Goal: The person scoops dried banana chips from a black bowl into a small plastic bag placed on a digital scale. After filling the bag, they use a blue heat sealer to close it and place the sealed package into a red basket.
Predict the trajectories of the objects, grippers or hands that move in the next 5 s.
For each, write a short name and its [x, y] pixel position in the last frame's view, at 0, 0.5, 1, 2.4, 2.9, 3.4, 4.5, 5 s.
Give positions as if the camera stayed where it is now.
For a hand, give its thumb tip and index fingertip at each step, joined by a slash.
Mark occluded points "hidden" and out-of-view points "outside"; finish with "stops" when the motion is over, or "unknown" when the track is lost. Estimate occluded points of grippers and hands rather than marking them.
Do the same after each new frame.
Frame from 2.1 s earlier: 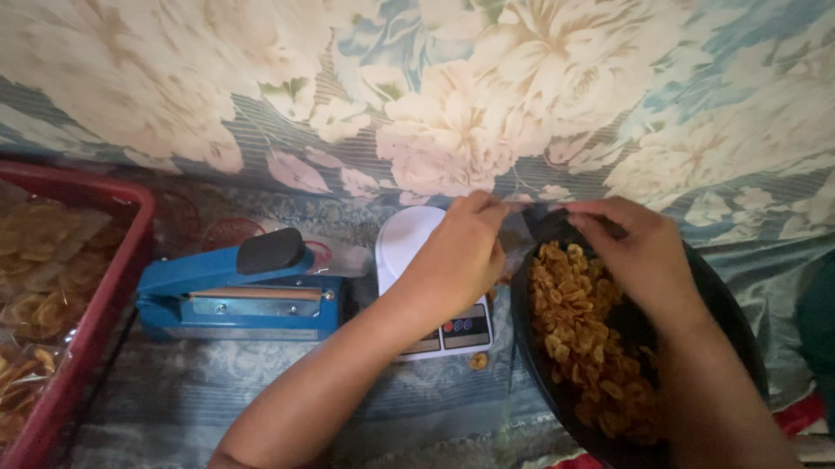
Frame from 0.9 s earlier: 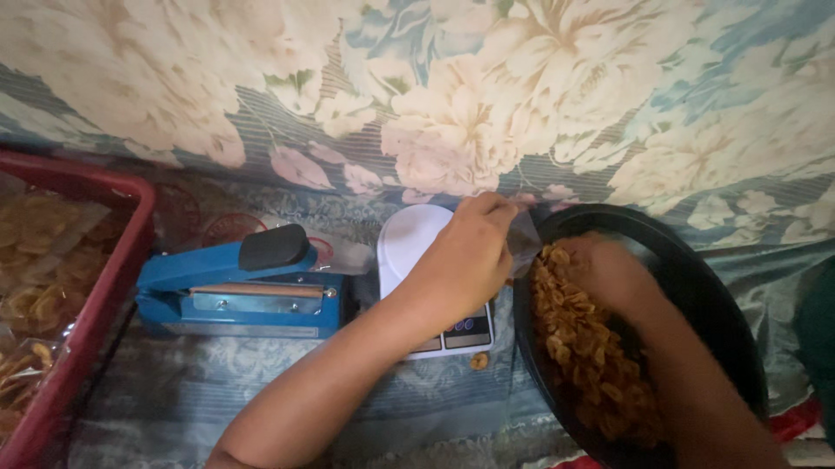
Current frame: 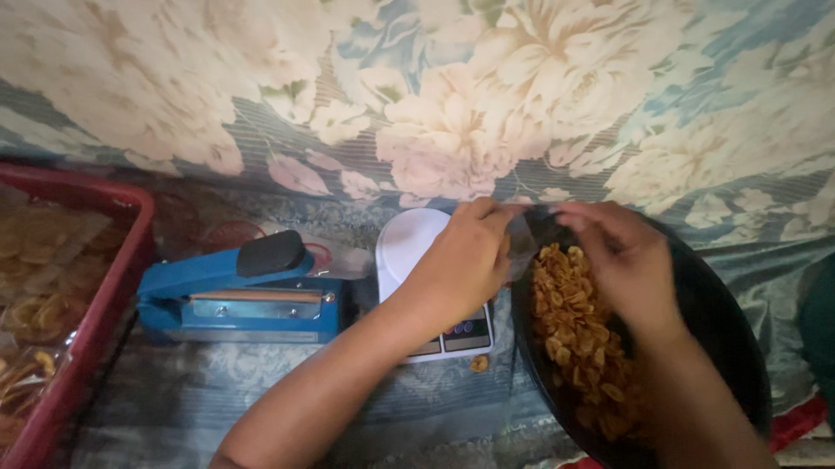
small clear plastic bag of banana chips: [518, 245] [518, 243] [518, 246] [517, 247] [516, 247] [509, 251] [507, 255] [468, 248]
round banana chip: hidden hidden hidden hidden [587, 264] [524, 225] hidden hidden
left hand: [499, 256]/[519, 211] [498, 251]/[520, 207] [502, 252]/[517, 213] [502, 251]/[513, 209] [508, 254]/[516, 209] [504, 254]/[518, 216] [524, 225]/[501, 214] [481, 234]/[453, 232]
right hand: [576, 224]/[567, 211] [590, 229]/[592, 222] [577, 221]/[572, 205] [592, 283]/[592, 270] [602, 268]/[596, 259] [539, 229]/[535, 216] [535, 249]/[540, 246] [480, 276]/[475, 259]

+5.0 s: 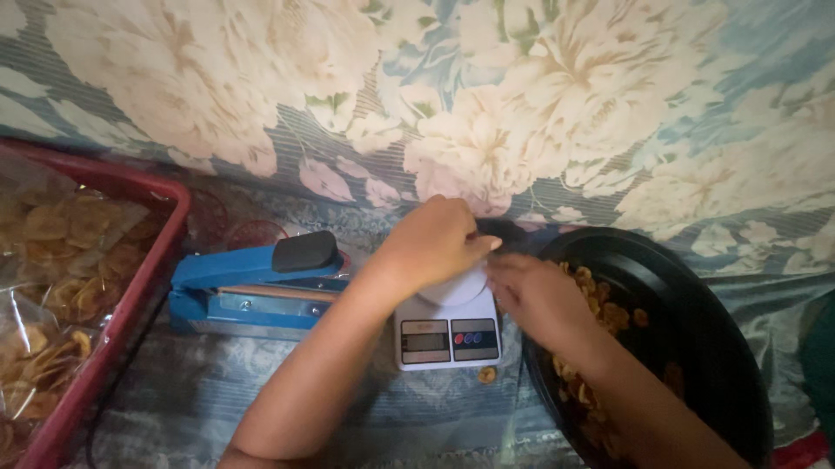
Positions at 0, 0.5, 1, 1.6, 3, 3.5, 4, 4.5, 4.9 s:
small clear plastic bag of banana chips: [480, 258] [465, 270] [466, 274] [456, 259] [457, 260] [458, 260] [459, 262] [462, 254] [459, 262]
left hand: [493, 246]/[465, 243] [482, 223]/[471, 215] [480, 228]/[479, 210] [456, 254]/[453, 249] [440, 237]/[445, 217] [442, 228]/[446, 213] [444, 231]/[447, 214] stops
right hand: [489, 287]/[484, 271] [550, 305]/[549, 292] [542, 317]/[541, 298] [468, 285]/[466, 260] [483, 299]/[478, 285] [618, 290]/[620, 276] [485, 324]/[469, 298] [460, 290]/[451, 258] [500, 331]/[478, 297]

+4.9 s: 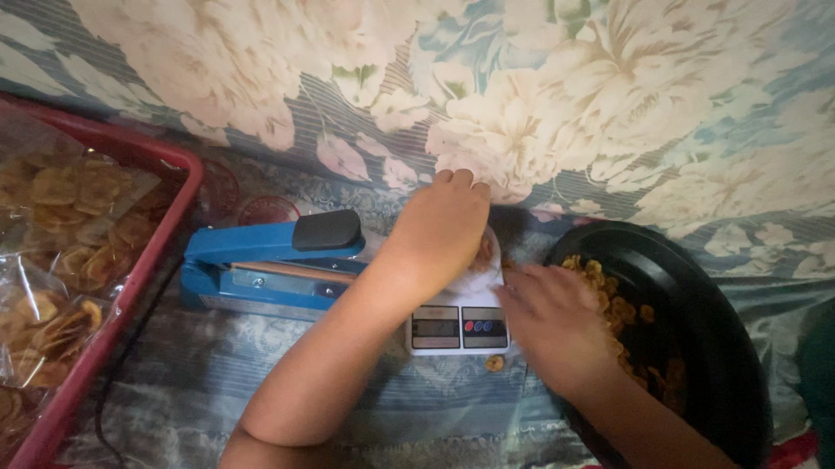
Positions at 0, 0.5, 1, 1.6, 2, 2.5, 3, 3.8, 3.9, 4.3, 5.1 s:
small clear plastic bag of banana chips: [484, 253] [486, 252] [487, 251] [487, 255] [488, 254] [488, 254] [491, 254] [492, 255] [494, 254] [503, 248] [522, 302]
small banana chip piece: hidden hidden hidden hidden hidden [547, 343] [525, 293] hidden hidden hidden hidden
left hand: [473, 222]/[475, 205] [473, 220]/[476, 207] [473, 222]/[477, 209] [474, 228]/[476, 212] [474, 228]/[474, 213] [474, 223]/[476, 208] [476, 228]/[480, 211] [486, 248]/[494, 205] [486, 259]/[493, 247] [518, 201]/[519, 186] [507, 251]/[495, 235]
right hand: [522, 326]/[501, 291] [677, 311]/[676, 298] [594, 322]/[597, 310] [611, 306]/[609, 301] [583, 301]/[586, 293] [561, 345]/[554, 341] [544, 304]/[543, 289] [528, 328]/[505, 293] [519, 328]/[489, 289] [529, 256]/[523, 248] [569, 301]/[584, 288]

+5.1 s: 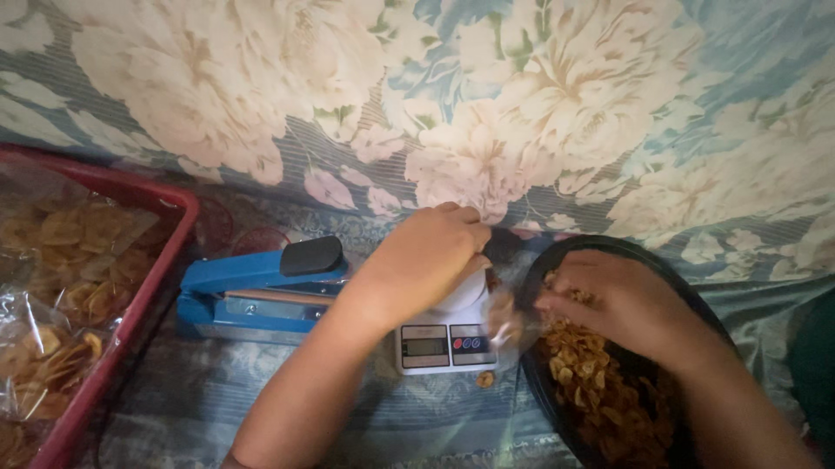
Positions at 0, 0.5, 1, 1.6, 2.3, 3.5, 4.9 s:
small clear plastic bag of banana chips: [504, 317] [460, 357] [463, 377] [519, 237] [456, 180] [487, 185] [481, 199]
left hand: [484, 269]/[472, 254] [475, 279]/[483, 264] [460, 262]/[465, 239] [530, 275]/[516, 180] [439, 150]/[435, 160] [470, 172]/[474, 171] [464, 174]/[477, 169]
right hand: [547, 313]/[560, 300] [486, 366]/[486, 355] [415, 349]/[400, 323] [561, 201]/[565, 204] [506, 178]/[494, 168] [548, 176]/[536, 176] [529, 183]/[524, 172]

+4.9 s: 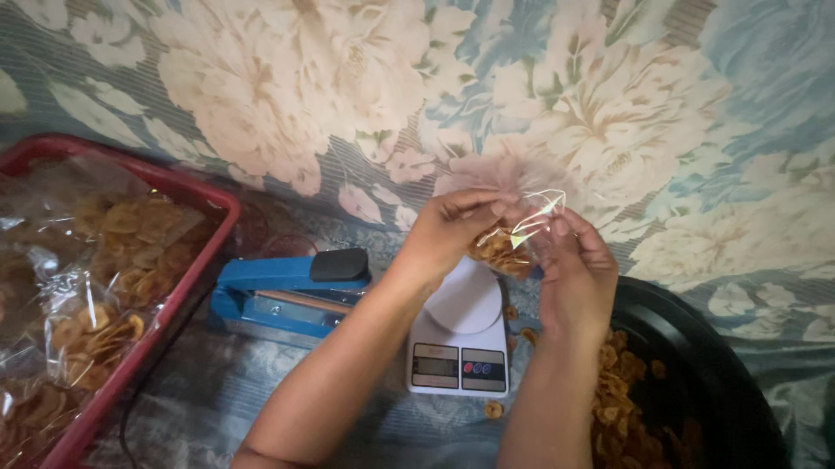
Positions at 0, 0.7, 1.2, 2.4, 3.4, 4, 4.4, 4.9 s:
small clear plastic bag of banana chips: [514, 232] [415, 246] [278, 333] [294, 328] [300, 312] [301, 285] [302, 285] [303, 277]
blue heat sealer: [294, 296] [294, 296] [294, 296] [294, 296] [294, 296] [291, 317] stops
left hand: [500, 207]/[512, 204] [379, 243]/[391, 226] [279, 355]/[271, 332] [300, 348]/[289, 327] [307, 348]/[288, 325] [304, 349]/[285, 326] [306, 349]/[287, 327] [261, 349]/[241, 342]
right hand: [562, 220]/[557, 209] [442, 234]/[430, 220] [333, 347]/[288, 338] [311, 340]/[292, 299] [387, 272]/[371, 227] [350, 315]/[328, 290] [355, 317]/[332, 295] [354, 317]/[335, 298]

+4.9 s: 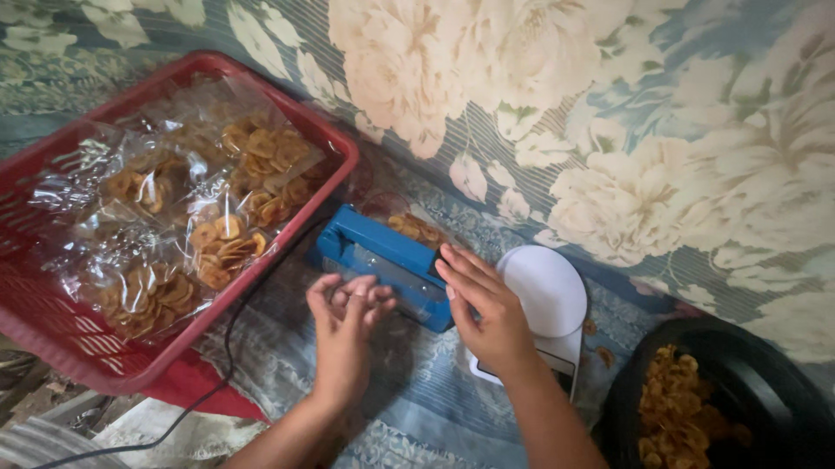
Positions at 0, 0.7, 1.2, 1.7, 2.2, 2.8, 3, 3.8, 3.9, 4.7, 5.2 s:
small clear plastic bag of banana chips: [412, 232] [412, 232] [412, 232] [402, 270] [398, 263] [406, 241] [406, 241] [409, 244] [410, 242] [396, 274] [401, 268]
left hand: [358, 288]/[341, 274] [380, 304]/[364, 284] [397, 306]/[399, 289] [397, 298]/[402, 282] [398, 299]/[401, 283] [385, 304]/[375, 283] [374, 297]/[376, 288] [397, 291]/[406, 299] [396, 292]/[407, 299] [391, 289]/[403, 291] [398, 285]/[408, 293]
right hand: [452, 288]/[440, 264] [450, 291]/[438, 265] [451, 291]/[439, 265] [449, 270]/[429, 243] [443, 285]/[428, 252] [444, 294]/[430, 265] [446, 294]/[433, 264] [451, 294]/[436, 264] [451, 294]/[436, 264] [442, 272]/[425, 242] [445, 296]/[428, 263]

